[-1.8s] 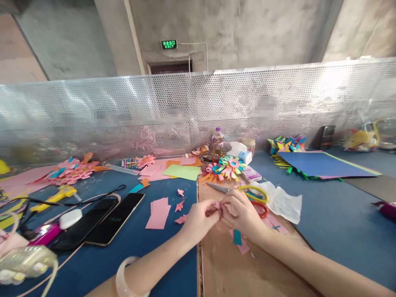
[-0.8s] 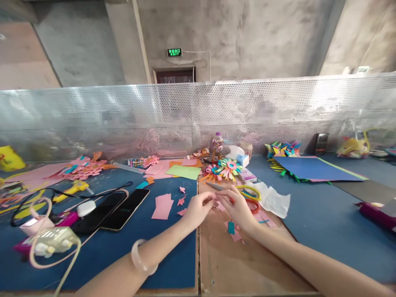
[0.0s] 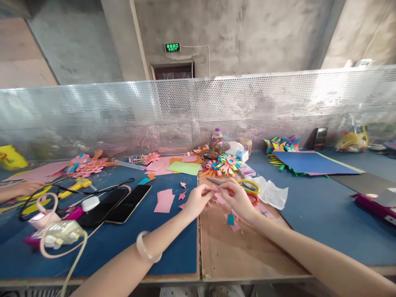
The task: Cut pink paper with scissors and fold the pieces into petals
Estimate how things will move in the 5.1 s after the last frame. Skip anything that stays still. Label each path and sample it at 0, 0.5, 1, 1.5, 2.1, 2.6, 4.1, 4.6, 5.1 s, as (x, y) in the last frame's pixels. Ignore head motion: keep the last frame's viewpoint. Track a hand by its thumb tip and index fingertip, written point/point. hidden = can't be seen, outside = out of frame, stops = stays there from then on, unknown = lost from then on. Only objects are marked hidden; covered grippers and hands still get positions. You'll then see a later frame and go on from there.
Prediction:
left hand: (217, 191)/(217, 195) (216, 187)/(222, 192) (218, 192)/(222, 198) (222, 201)/(225, 204) (219, 201)/(223, 206) (219, 202)/(222, 210) (216, 191)/(217, 200) stops
right hand: (221, 189)/(218, 190) (220, 197)/(214, 196) (220, 188)/(218, 192) (220, 196)/(220, 199) (221, 198)/(220, 200) (220, 199)/(221, 204) (220, 199)/(215, 196) (221, 199)/(214, 195) (224, 198)/(215, 194)

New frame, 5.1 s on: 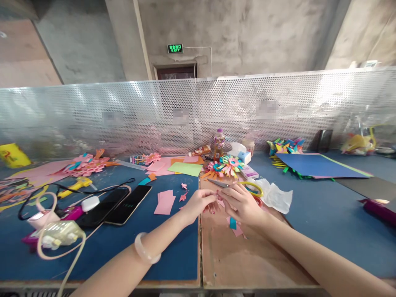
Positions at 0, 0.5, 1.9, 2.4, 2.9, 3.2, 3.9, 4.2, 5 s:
left hand: (220, 195)/(220, 203) (220, 196)/(221, 204) (222, 203)/(223, 208) (221, 201)/(221, 208) (216, 200)/(214, 206) (218, 200)/(215, 207) stops
right hand: (227, 201)/(217, 196) (221, 194)/(221, 198) (221, 199)/(221, 202) (220, 197)/(220, 201) (216, 193)/(216, 197) stops

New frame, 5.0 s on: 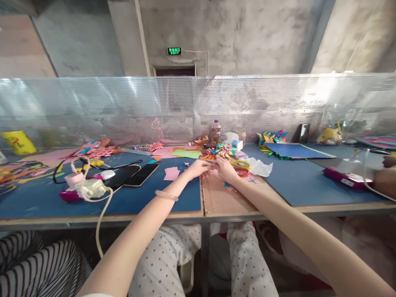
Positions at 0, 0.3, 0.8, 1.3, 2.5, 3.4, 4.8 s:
left hand: (215, 168)/(216, 169) (215, 168)/(214, 171) (211, 168)/(209, 171) (209, 167)/(208, 170) (205, 165)/(204, 167) (205, 165)/(206, 169) (207, 166)/(207, 169)
right hand: (214, 165)/(213, 168) (213, 166)/(213, 169) (210, 166)/(211, 169) (209, 165)/(210, 169) (207, 161)/(206, 163) (206, 165)/(205, 166) (207, 164)/(207, 166)

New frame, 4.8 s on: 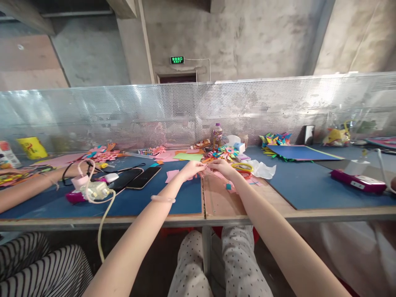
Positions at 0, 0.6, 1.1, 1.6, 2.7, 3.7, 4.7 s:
left hand: (208, 167)/(207, 171) (207, 168)/(206, 172) (207, 167)/(206, 171) (207, 165)/(206, 169) (202, 163)/(203, 165) (173, 151)/(178, 155) (179, 179)/(178, 171)

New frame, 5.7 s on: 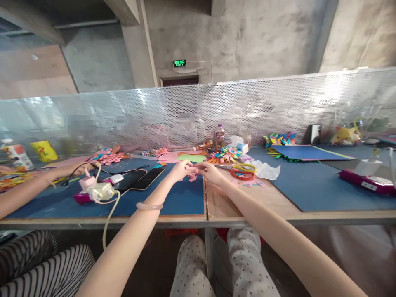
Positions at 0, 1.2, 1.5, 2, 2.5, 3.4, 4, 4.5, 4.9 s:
pink paper rectangle: (192, 172) (192, 171) (192, 173) (193, 172) (192, 169) (197, 166) (210, 161) stops
left hand: (198, 170)/(193, 168) (196, 163)/(198, 168) (198, 167)/(198, 174) (199, 174)/(196, 175) (197, 170)/(194, 168) (199, 172)/(198, 161) (211, 163)/(211, 160) stops
right hand: (195, 169)/(192, 168) (198, 165)/(195, 163) (196, 166)/(194, 168) (196, 168)/(195, 169) (196, 167)/(198, 170) (198, 166)/(202, 169) (210, 160)/(211, 163) (215, 159)/(214, 162) (215, 160)/(213, 161)

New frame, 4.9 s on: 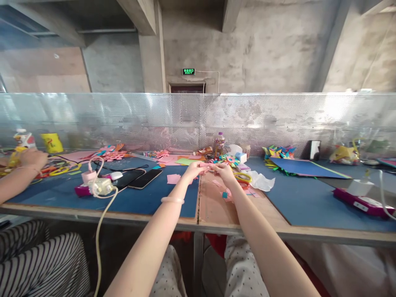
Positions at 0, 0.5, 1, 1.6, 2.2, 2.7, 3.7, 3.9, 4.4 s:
right hand: (212, 166)/(210, 167) (212, 165)/(210, 167) (212, 164)/(210, 166) (213, 163)/(211, 165) (213, 163)/(211, 166) (212, 165)/(210, 167) (206, 172)/(212, 176) stops

